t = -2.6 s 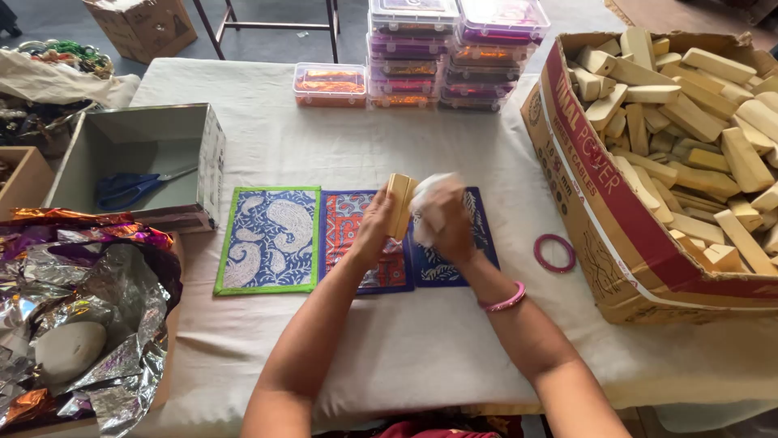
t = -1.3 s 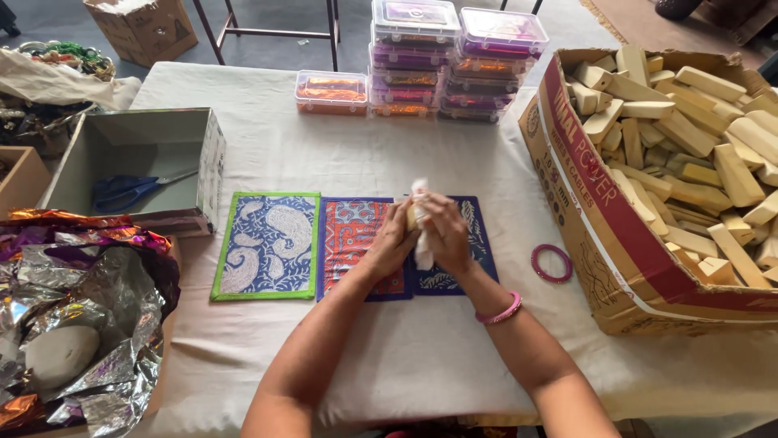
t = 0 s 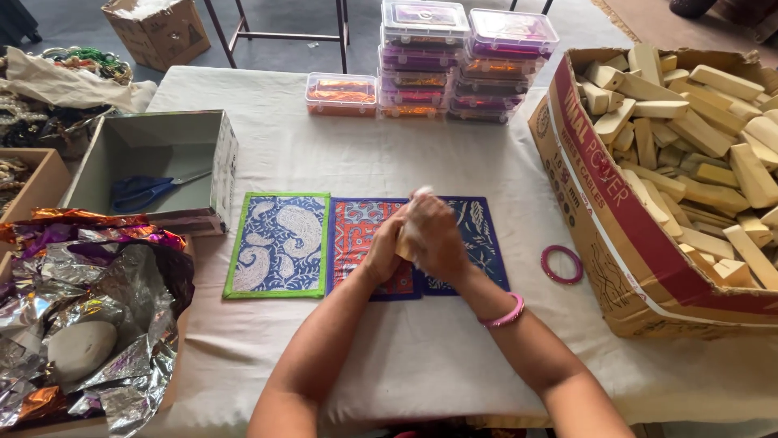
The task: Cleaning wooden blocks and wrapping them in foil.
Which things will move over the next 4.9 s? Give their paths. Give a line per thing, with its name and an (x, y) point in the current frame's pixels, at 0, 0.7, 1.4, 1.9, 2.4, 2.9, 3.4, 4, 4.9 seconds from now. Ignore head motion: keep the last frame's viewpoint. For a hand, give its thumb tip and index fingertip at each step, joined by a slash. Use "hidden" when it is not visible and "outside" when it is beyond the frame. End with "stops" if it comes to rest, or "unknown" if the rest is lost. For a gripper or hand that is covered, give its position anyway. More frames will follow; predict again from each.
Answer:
pair of pale wooden blocks: (404, 241) (389, 216) (409, 193) (426, 212) (410, 203) (394, 195) (414, 234) (431, 221) (423, 209)
white cloth: (419, 209) (409, 255) (415, 207) (435, 230) (423, 200) (417, 214) (428, 226) (445, 231) (421, 243)
left hand: (404, 216)/(422, 198) (381, 204)/(373, 182) (397, 207)/(420, 202) (418, 229)/(415, 198) (422, 239)/(429, 202) (387, 207)/(389, 185) (415, 214)/(427, 201) (432, 235)/(439, 201) (416, 215)/(421, 193)
right hand: (409, 234)/(410, 207) (393, 245)/(397, 214) (400, 242)/(400, 210) (441, 215)/(437, 200) (420, 222)/(414, 209) (406, 233)/(406, 202) (415, 213)/(415, 199) (463, 189)/(444, 189) (422, 212)/(440, 180)

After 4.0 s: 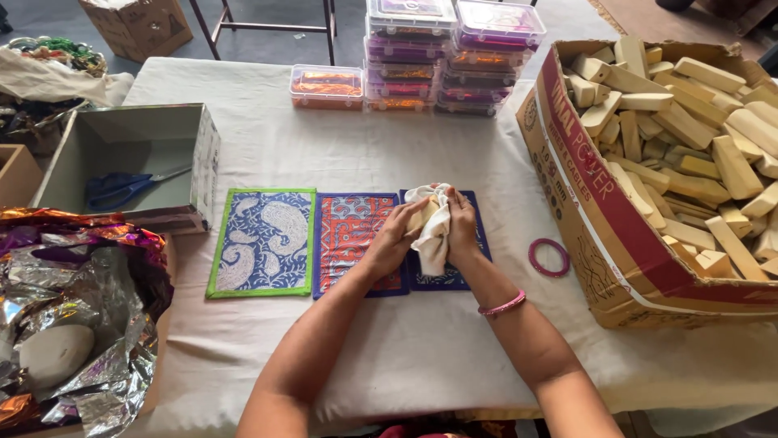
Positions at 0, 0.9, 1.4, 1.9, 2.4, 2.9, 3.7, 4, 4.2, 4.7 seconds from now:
pair of pale wooden blocks: (419, 219) (412, 206) (393, 210) (407, 222) (420, 233) (414, 223) (422, 213) (412, 217) (404, 219) (391, 214)
white cloth: (433, 229) (410, 241) (414, 245) (411, 214) (431, 231) (427, 212) (428, 231) (415, 207) (418, 235) (420, 241)
left hand: (421, 233)/(427, 199) (404, 212)/(409, 191) (383, 199)/(374, 180) (391, 209)/(410, 197) (414, 228)/(429, 222) (414, 219)/(417, 196) (426, 224)/(416, 197) (375, 199)/(383, 181) (395, 201)/(406, 184) (375, 197)/(401, 192)
right hand: (451, 186)/(432, 187) (410, 209)/(428, 178) (403, 227)/(406, 202) (383, 237)/(391, 199) (436, 198)/(435, 199) (416, 204)/(425, 180) (432, 199)/(423, 192) (386, 241)/(384, 208) (414, 205)/(423, 172) (434, 219)/(430, 208)

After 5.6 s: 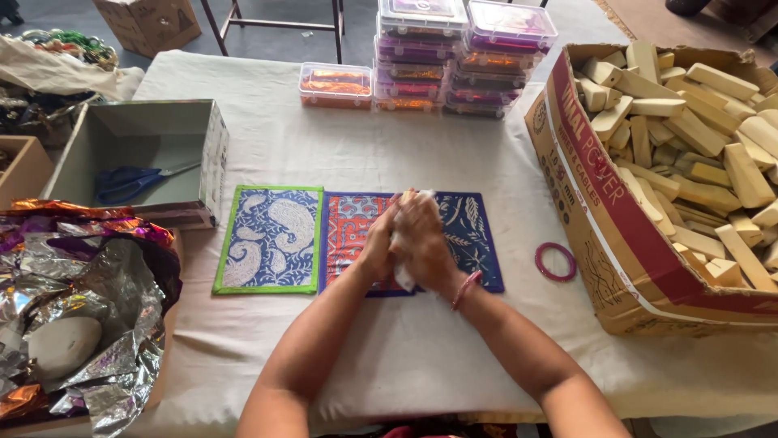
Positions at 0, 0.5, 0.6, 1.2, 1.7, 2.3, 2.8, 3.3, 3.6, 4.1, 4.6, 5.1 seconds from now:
pair of pale wooden blocks: (394, 213) (392, 213) (394, 211) (406, 227) (416, 242) (426, 229) (430, 228) (434, 227) (428, 232) (419, 241) (411, 249) (405, 225)
white cloth: (406, 243) (411, 249) (417, 254) (414, 201) (429, 234) (437, 223) (420, 218) (429, 214) (418, 218) (415, 215) (421, 198) (419, 239)
left hand: (395, 205)/(414, 194) (378, 201)/(377, 180) (381, 201)/(376, 187) (398, 209)/(419, 198) (419, 219)/(437, 214) (420, 216)/(438, 214) (402, 210)/(420, 204) (436, 243)/(432, 213) (427, 236)/(428, 208) (385, 209)/(407, 204) (414, 215)/(422, 202) (396, 208)/(417, 209)
right hand: (401, 230)/(404, 197) (398, 239)/(411, 214) (403, 240)/(410, 215) (403, 240)/(416, 203) (419, 216)/(424, 190) (443, 198)/(435, 190) (399, 233)/(397, 207) (443, 211)/(433, 204) (418, 224)/(418, 207) (390, 253)/(387, 223) (413, 217)/(431, 178) (407, 237)/(402, 221)

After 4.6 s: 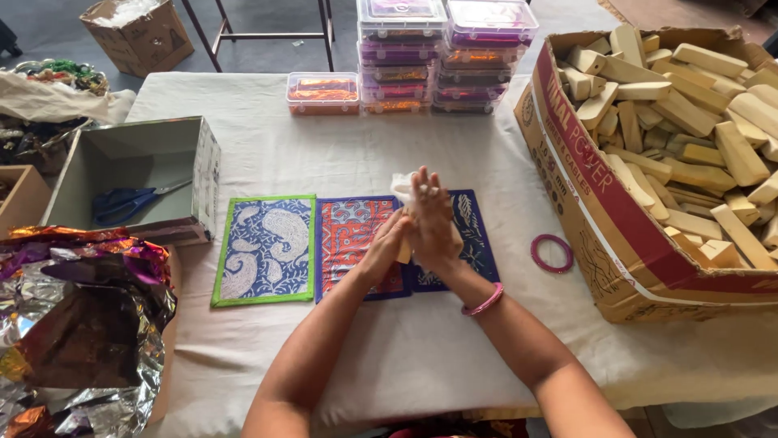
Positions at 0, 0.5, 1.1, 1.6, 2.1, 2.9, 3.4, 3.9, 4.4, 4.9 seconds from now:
pair of pale wooden blocks: (405, 249) (397, 226) (376, 212) (385, 225) (402, 233) (408, 226) (404, 239) (400, 236) (404, 221) (407, 216)
white cloth: (408, 198) (409, 239) (404, 246) (410, 236) (410, 226) (397, 247) (412, 212) (407, 222) (389, 254) (399, 252)
left hand: (404, 216)/(413, 202) (386, 209)/(407, 209) (367, 201)/(369, 189) (369, 213)/(391, 206) (393, 222)/(400, 201) (394, 224)/(408, 196) (399, 219)/(413, 206) (392, 216)/(405, 202) (387, 215)/(407, 203) (380, 219)/(398, 197)
right hand: (402, 217)/(417, 177) (398, 238)/(392, 222) (403, 228)/(413, 197) (411, 227)/(413, 222) (398, 233)/(405, 218) (404, 245)/(405, 234) (418, 219)/(416, 212) (399, 239)/(394, 228) (391, 256)/(387, 254) (403, 236)/(401, 231)

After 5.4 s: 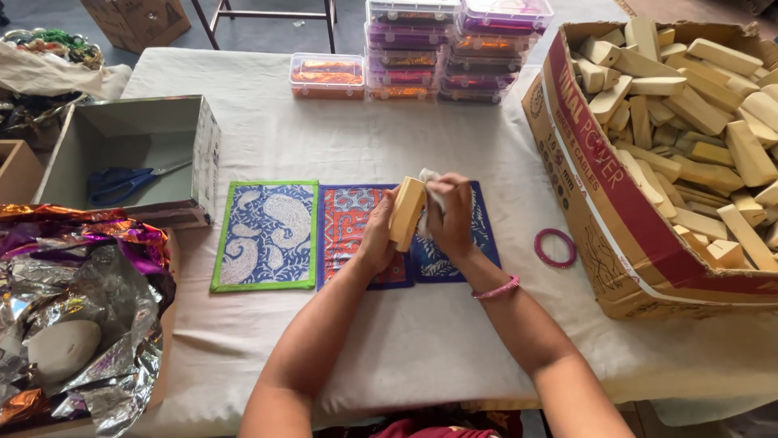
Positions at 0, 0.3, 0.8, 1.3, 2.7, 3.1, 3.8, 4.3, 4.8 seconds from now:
pair of pale wooden blocks: (406, 214) (394, 206) (397, 203) (400, 198) (410, 214) (405, 206) (406, 225) (396, 224) (407, 220)
white cloth: (429, 198) (422, 216) (415, 222) (413, 225) (431, 211) (392, 235) (463, 195) stops
left hand: (387, 193)/(410, 183) (376, 191)/(378, 169) (390, 197)/(377, 172) (392, 199)/(390, 187) (411, 203)/(400, 176) (388, 193)/(401, 176) (404, 250)/(406, 196) (398, 238)/(387, 201) (405, 239)/(396, 203)
right hand: (430, 195)/(434, 186) (425, 206)/(425, 196) (394, 237)/(401, 207) (415, 227)/(419, 203) (438, 209)/(450, 193) (403, 230)/(397, 219) (425, 204)/(415, 195) (402, 227)/(403, 206) (158, 320)/(109, 322)

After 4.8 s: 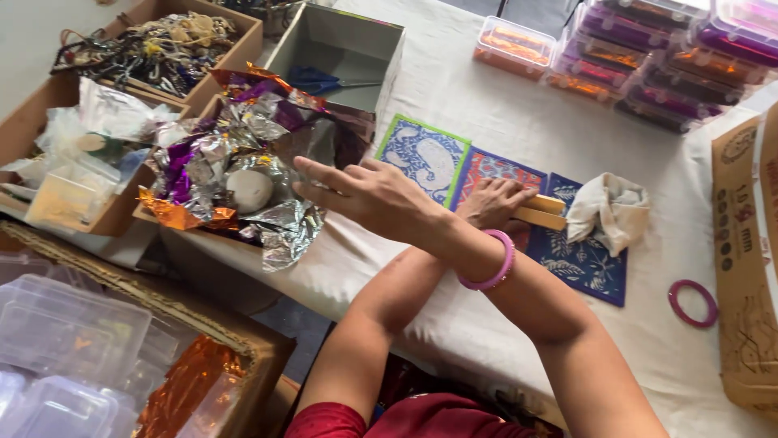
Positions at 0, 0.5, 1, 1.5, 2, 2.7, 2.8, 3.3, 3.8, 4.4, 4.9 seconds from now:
pair of pale wooden blocks: (537, 211) (538, 213) (522, 206) (522, 206) (522, 206) (522, 206) (522, 206) (522, 206) hidden hidden (652, 140)
silver foil sheet: (310, 164) (284, 156) (292, 155) (292, 155) (268, 143) (297, 114) (315, 112) (458, 156) (481, 205) (499, 204) (513, 206)
smooth grey stone: (249, 190) (249, 190) (249, 190) (238, 179) (229, 171) (243, 140) (251, 139) (252, 151) (252, 162) stops
left hand: (525, 227)/(533, 190) (529, 235)/(540, 193) (314, 196)/(310, 194) (265, 170)/(252, 160) (247, 176)/(208, 134) (267, 145)/(228, 114) (270, 149)/(235, 116) (296, 103)/(271, 96) (471, 190)/(472, 162) (492, 209)/(491, 171) (507, 215)/(489, 163)
right hand: (333, 195)/(304, 180) (315, 139)/(309, 135) (328, 130)/(320, 86) (281, 139)/(331, 58) (310, 143)/(309, 111) (373, 90)/(371, 84) (397, 93)/(388, 87) (528, 112)/(514, 116) (524, 213)/(555, 148) (541, 219)/(560, 163) (597, 180)/(652, 160)

